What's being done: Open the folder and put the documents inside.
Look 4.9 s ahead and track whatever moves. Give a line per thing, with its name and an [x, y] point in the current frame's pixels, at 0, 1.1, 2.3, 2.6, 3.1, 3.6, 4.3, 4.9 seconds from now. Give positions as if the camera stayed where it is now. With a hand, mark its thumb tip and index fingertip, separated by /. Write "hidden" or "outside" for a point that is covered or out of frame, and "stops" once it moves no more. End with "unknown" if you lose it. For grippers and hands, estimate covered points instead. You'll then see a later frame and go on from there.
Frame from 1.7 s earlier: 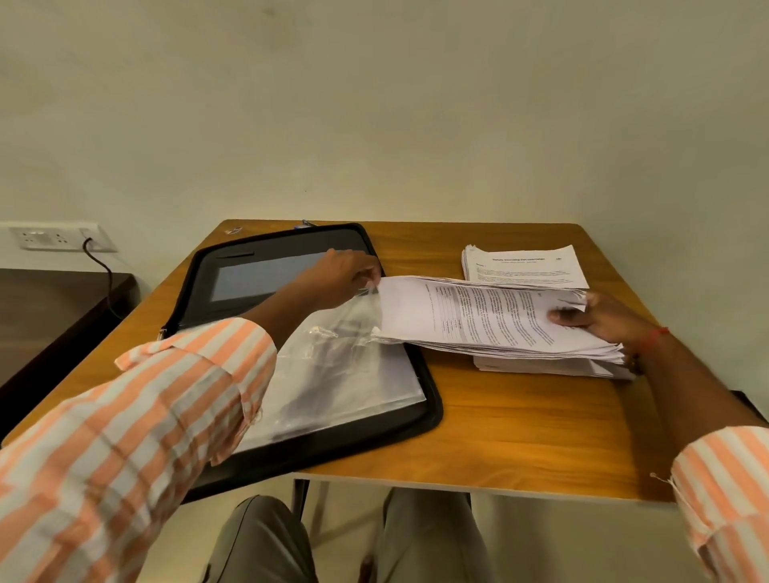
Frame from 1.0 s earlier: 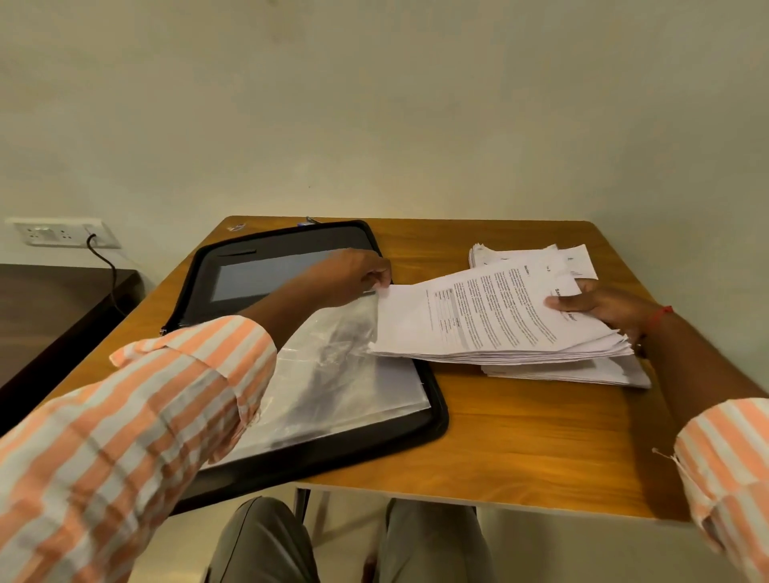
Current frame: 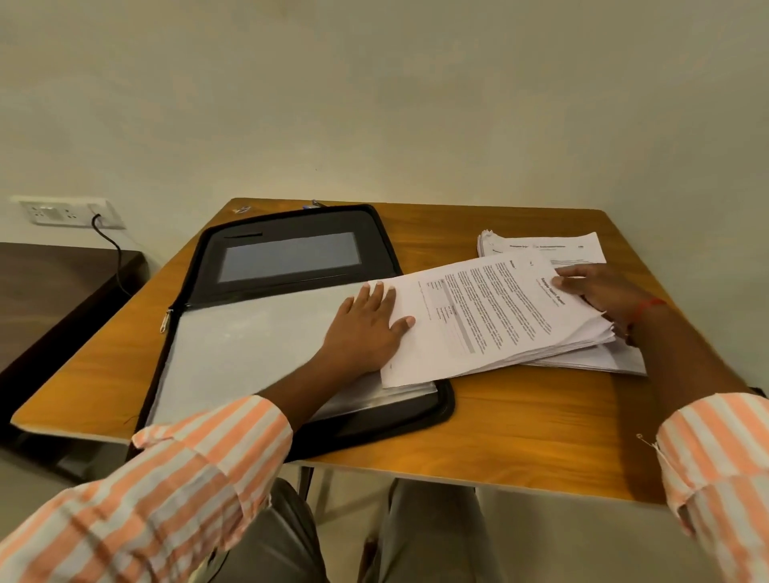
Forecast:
bundle of printed papers: [481, 314] [308, 350] [262, 356] [259, 355] [263, 307] [259, 227] [270, 254] [274, 258]
clear plastic sleeve: [282, 355] [293, 359] [280, 358] [277, 355] [274, 304] [269, 226] [279, 254] [285, 257]
left hand: [410, 317]/[390, 285] [391, 319]/[375, 290] [377, 390]/[375, 352] [364, 382]/[361, 342] [300, 292]/[308, 277] [246, 253]/[233, 221] [288, 289]/[272, 273] [399, 316]/[393, 293]
right hand: [552, 285]/[546, 279] [412, 310]/[405, 308] [406, 324]/[382, 312] [400, 310]/[388, 305] [400, 310]/[395, 261] [354, 243]/[357, 245] [341, 257]/[347, 250] [504, 252]/[506, 236]

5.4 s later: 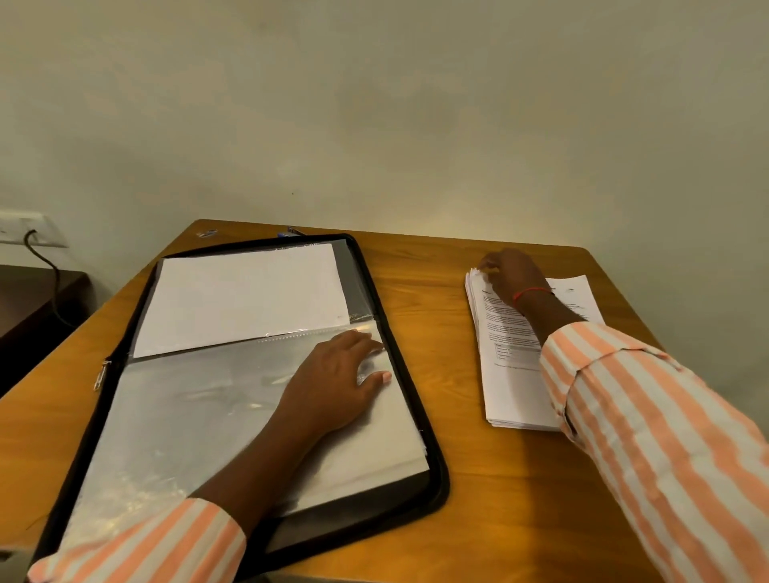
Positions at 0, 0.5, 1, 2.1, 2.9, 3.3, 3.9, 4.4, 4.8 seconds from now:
bundle of printed papers: [529, 345] [531, 341] [535, 348] [500, 348] [527, 312] [520, 306] [518, 321] [497, 346] [496, 343]
clear plastic sleeve: [240, 427] [240, 427] [240, 427] [240, 427] [251, 435] [249, 438] [251, 438] [256, 433] [294, 422]
left hand: [390, 368]/[383, 341] [389, 368]/[382, 340] [388, 368]/[381, 342] [358, 372]/[379, 379] [381, 383]/[384, 376] [386, 378]/[392, 373] [377, 368]/[384, 383] [364, 374]/[382, 376] [357, 315]/[368, 323]
right hand: [492, 275]/[480, 269] [496, 261]/[493, 261] [497, 259]/[489, 259] [527, 297]/[542, 296] [598, 331]/[593, 308] [590, 328]/[587, 308] [589, 337]/[583, 315] [568, 360]/[552, 339] [572, 360]/[557, 341]

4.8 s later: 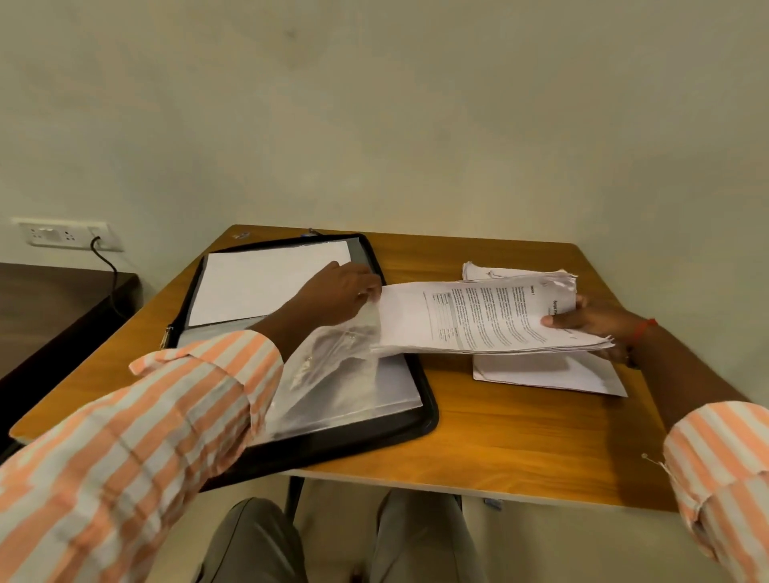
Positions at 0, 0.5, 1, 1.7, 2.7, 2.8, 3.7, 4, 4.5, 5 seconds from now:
bundle of printed papers: [483, 315] [477, 306] [471, 335] [388, 349] [287, 368] [279, 368] [267, 373] [257, 377] [252, 371] [255, 356]
clear plastic sleeve: [315, 367] [314, 368] [279, 369] [278, 373] [278, 375] [276, 375] [281, 374] [277, 375] [270, 370] [270, 352]
left hand: [366, 291]/[375, 298] [366, 276]/[373, 283] [388, 341]/[383, 319] [396, 361]/[383, 322] [388, 347]/[382, 317] [388, 347]/[385, 320] [372, 341]/[370, 326] [360, 412]/[362, 363] [331, 365]/[340, 359] [326, 349]/[323, 328]
right hand: [545, 326]/[533, 311] [528, 322]/[522, 306] [520, 312]/[514, 309] [458, 318]/[460, 316] [398, 329]/[386, 327] [398, 334]/[381, 328] [377, 328]/[366, 317] [385, 342]/[377, 326] [395, 323]/[374, 324] [381, 318]/[378, 313]

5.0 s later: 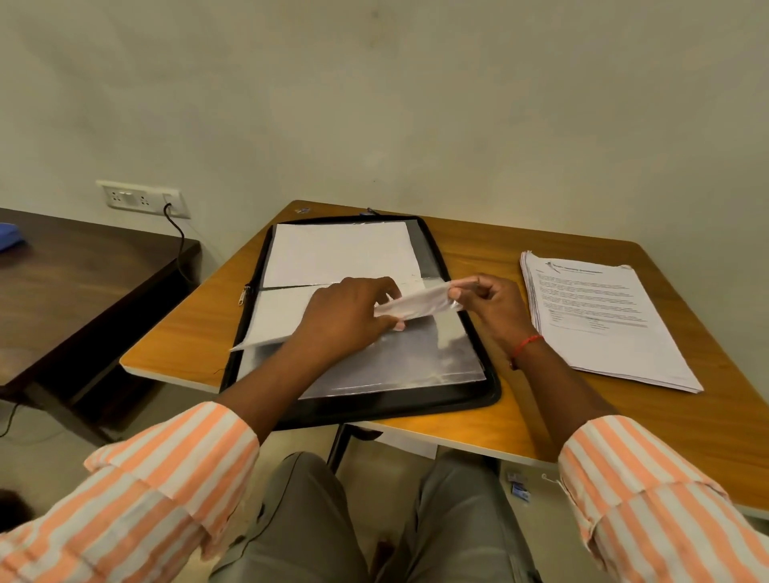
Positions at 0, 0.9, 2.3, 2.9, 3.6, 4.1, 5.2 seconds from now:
bundle of printed papers: [342, 313] [328, 246] [342, 222] [340, 247] stops
bundle of printed papers: [598, 316] [598, 316] [598, 316] [598, 316] [598, 316] [579, 323] [563, 333]
clear plastic sleeve: [354, 311] [339, 245] [352, 221] [350, 248] stops
left hand: [401, 315]/[397, 296] [375, 287]/[369, 257] [374, 287]/[365, 257] [368, 283]/[359, 262] [462, 310]/[455, 301] [461, 311]/[454, 301] [473, 301]/[463, 302]
right hand: [451, 293]/[448, 288] [427, 249]/[429, 235] [437, 225]/[449, 214] [381, 275]/[389, 256] [537, 290]/[545, 292] [542, 273]/[534, 260] [541, 229]/[532, 232]

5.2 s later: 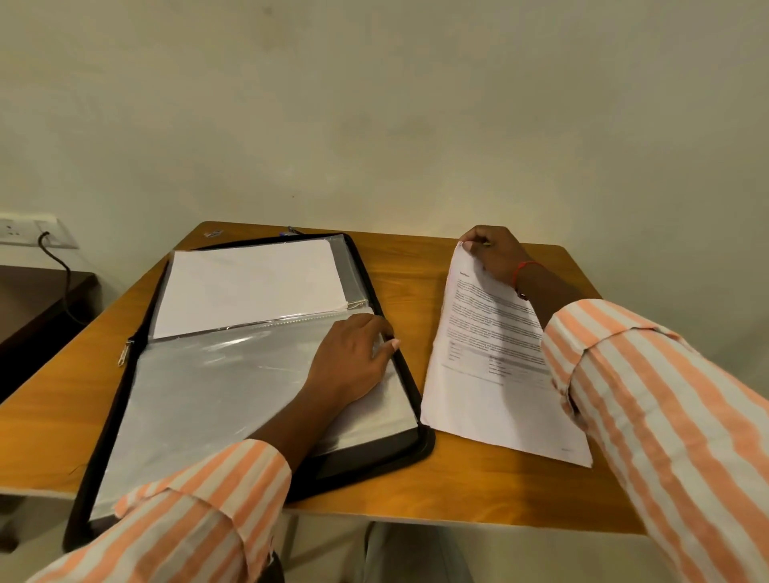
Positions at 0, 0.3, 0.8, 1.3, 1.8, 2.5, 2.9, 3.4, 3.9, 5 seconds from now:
bundle of printed papers: [499, 352] [482, 350] [441, 363] [494, 298] [494, 289] [485, 289] [469, 307] [476, 332] [481, 335] [469, 315]
clear plastic sleeve: [250, 397] [250, 397] [250, 397] [250, 397] [244, 416] [246, 417] [246, 417] [251, 408] [268, 406] [304, 395]
left hand: [399, 335]/[391, 333] [448, 325]/[439, 317] [416, 332]/[414, 318] [374, 356]/[367, 343] [357, 324]/[356, 328] [359, 320]/[356, 324] [361, 322]/[358, 326] [353, 330]/[364, 329] [358, 342]/[378, 344] [350, 281]/[357, 292]
right hand: [468, 245]/[459, 248] [445, 238]/[437, 244] [471, 297]/[470, 293] [553, 307]/[554, 297] [556, 307]/[561, 298] [551, 301]/[552, 290] [539, 316]/[540, 304] [543, 333]/[541, 322] [549, 352]/[542, 334] [541, 337]/[524, 318]

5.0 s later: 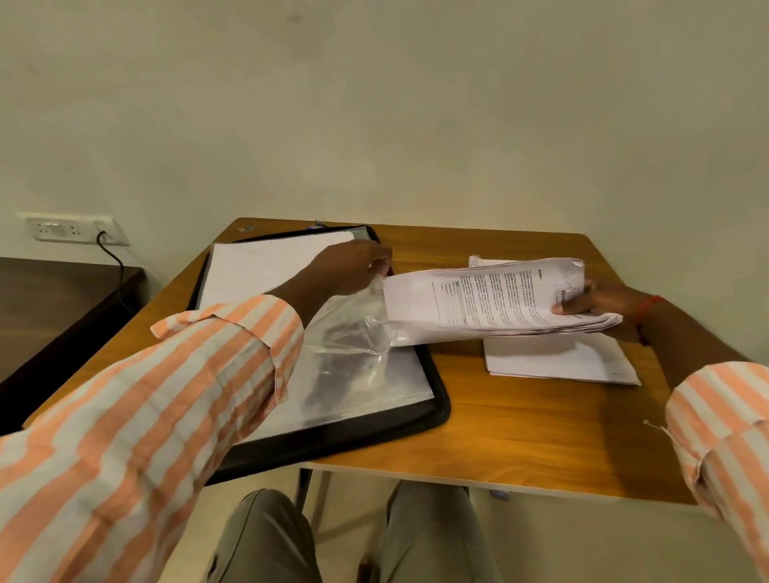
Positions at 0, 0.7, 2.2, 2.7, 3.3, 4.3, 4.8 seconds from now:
bundle of printed papers: [487, 301] [482, 329] [356, 347] [298, 360] [281, 364] [278, 296] [283, 270]
clear plastic sleeve: [330, 358] [303, 366] [291, 373] [295, 369] [295, 365] [291, 293] [294, 270]
left hand: [372, 267]/[379, 277] [399, 333]/[393, 323] [391, 370]/[368, 329] [400, 374]/[372, 330] [391, 369]/[384, 357] [286, 282]/[290, 280] [287, 246]/[295, 227]
right hand: [556, 318]/[540, 301] [546, 309]/[541, 296] [439, 317]/[438, 314] [404, 321]/[392, 321] [418, 315]/[404, 298] [374, 292]/[397, 276] [337, 305]/[346, 277]

